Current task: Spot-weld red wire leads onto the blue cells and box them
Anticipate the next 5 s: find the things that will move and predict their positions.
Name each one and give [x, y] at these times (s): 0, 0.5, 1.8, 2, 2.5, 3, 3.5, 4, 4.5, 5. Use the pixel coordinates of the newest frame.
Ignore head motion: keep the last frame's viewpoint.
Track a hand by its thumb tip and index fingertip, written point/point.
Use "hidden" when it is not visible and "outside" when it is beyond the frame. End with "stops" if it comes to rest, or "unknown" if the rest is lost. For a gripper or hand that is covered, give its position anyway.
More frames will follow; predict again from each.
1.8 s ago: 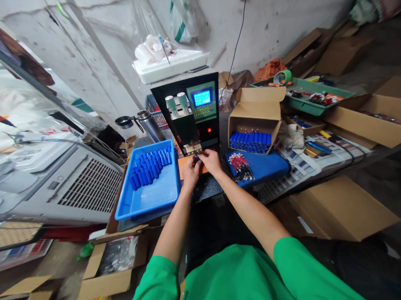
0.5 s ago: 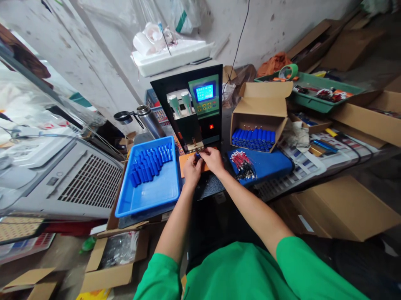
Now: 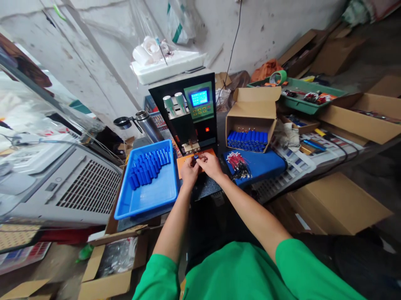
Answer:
blue cylindrical cell: [196, 158] [206, 156] hidden hidden hidden hidden hidden hidden hidden hidden
thin wire lead with metal tabs: hidden hidden hidden hidden [240, 148] [231, 150] [219, 152] [204, 166] [198, 174] [200, 167]
left hand: [199, 160]/[198, 159] [201, 161]/[198, 156] [201, 159]/[199, 157] [201, 159]/[199, 158] [201, 159]/[199, 157] [201, 160]/[199, 158] [202, 165]/[202, 162] [203, 172]/[203, 171] [197, 174]/[198, 178] [157, 178]/[152, 169]
right hand: [198, 159]/[198, 159] [203, 154]/[203, 158] [243, 145]/[240, 148] [240, 150]/[241, 154] [239, 146]/[241, 150] unknown

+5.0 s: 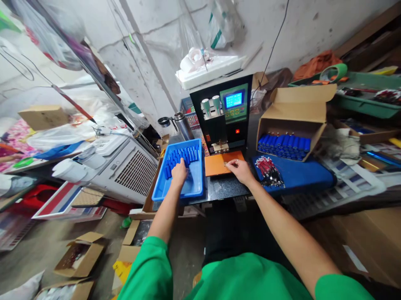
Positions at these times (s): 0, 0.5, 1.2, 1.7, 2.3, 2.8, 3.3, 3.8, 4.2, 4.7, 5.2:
thin wire lead with metal tabs: [227, 164] [229, 163] [230, 158] [229, 153] [226, 151] [226, 151] [227, 151] [228, 152] [230, 154] [224, 161] [230, 157]
right hand: [225, 164]/[227, 166] [228, 161]/[228, 164] [229, 156]/[231, 159] [228, 151]/[229, 154] [223, 150]/[223, 153] [224, 150]/[223, 152] [224, 152]/[224, 153] [229, 153]/[230, 158] [230, 153]/[232, 159] [226, 160]/[226, 161] [229, 157]/[230, 159]

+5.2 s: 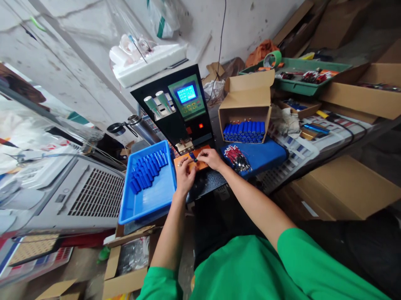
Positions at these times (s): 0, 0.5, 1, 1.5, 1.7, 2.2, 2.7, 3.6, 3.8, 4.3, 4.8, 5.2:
left hand: [195, 166]/[194, 161] [198, 165]/[196, 156] [197, 161]/[195, 154] stops
right hand: [197, 158]/[198, 159] [200, 152]/[202, 155] [200, 151]/[203, 154] [200, 150]/[202, 154] [200, 151]/[203, 155] [192, 151]/[195, 155] [192, 152]/[193, 155] [193, 152]/[195, 155] [193, 152]/[194, 154] [193, 152]/[194, 155] [193, 152]/[194, 155] [194, 157]/[194, 157]

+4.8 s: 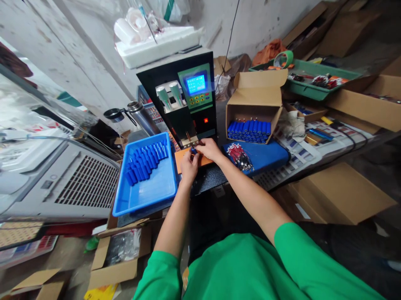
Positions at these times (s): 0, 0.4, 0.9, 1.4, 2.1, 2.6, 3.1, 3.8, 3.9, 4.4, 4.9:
blue cylindrical cell: [194, 152] [195, 152] [206, 149] [240, 123] hidden hidden hidden hidden hidden hidden hidden
thin wire lead with metal tabs: [197, 147] [200, 149] [211, 149] hidden hidden hidden hidden hidden hidden hidden hidden
thin wire lead with metal tabs: hidden hidden hidden hidden hidden hidden [245, 147] [249, 139] [253, 135] [250, 139] [226, 155]
right hand: [196, 147]/[196, 149] [197, 152]/[197, 152] [207, 145]/[206, 150] [241, 125]/[238, 122] [244, 137]/[241, 139] [247, 148]/[245, 150] [246, 146]/[245, 147] [251, 138]/[248, 137] [252, 135]/[250, 134] [249, 137]/[248, 139] [224, 144]/[223, 143]

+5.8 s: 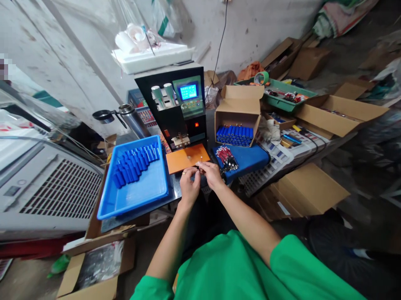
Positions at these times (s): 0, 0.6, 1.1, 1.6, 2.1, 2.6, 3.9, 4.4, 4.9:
blue cylindrical cell: hidden hidden hidden [143, 163] [186, 151] stops
thin wire lead with metal tabs: [198, 167] [193, 175] [192, 162] [193, 158] [198, 153] [191, 149] [189, 149] [190, 149] [193, 149]
left hand: [198, 170]/[199, 172] [194, 176]/[193, 181] [148, 172]/[142, 162] [153, 161]/[148, 158] [191, 154]/[189, 155] [191, 154]/[190, 151] [190, 154]/[189, 151] [190, 154]/[189, 152] [189, 155]/[184, 151]
right hand: [198, 162]/[198, 166] [193, 175]/[195, 178] [191, 162]/[193, 165] [192, 158]/[193, 161] [197, 151]/[198, 153] [191, 147]/[192, 150] [187, 148]/[188, 151] [188, 149]/[190, 152] [191, 150]/[195, 155]

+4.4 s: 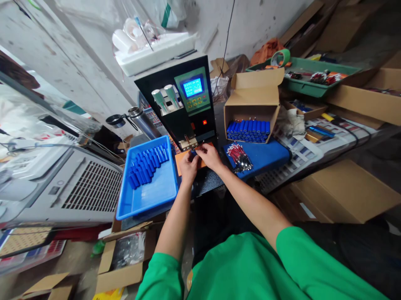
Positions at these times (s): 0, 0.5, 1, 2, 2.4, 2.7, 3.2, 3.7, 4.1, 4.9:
thin wire lead with metal tabs: [198, 149] [201, 149] [201, 151] [197, 160] [202, 155] [200, 156] [200, 152] [196, 150] stops
left hand: [198, 154]/[197, 151] [197, 156]/[193, 151] [199, 167]/[199, 166] [194, 164]/[196, 161] [197, 163]/[198, 152] [194, 158]/[193, 153] [197, 155]/[197, 154] stops
right hand: [196, 149]/[198, 152] [199, 150]/[204, 155] [199, 148]/[205, 154] [198, 158]/[200, 160] [201, 154]/[204, 157] [201, 152]/[204, 157] [201, 149]/[205, 154] [196, 148]/[197, 151] stops

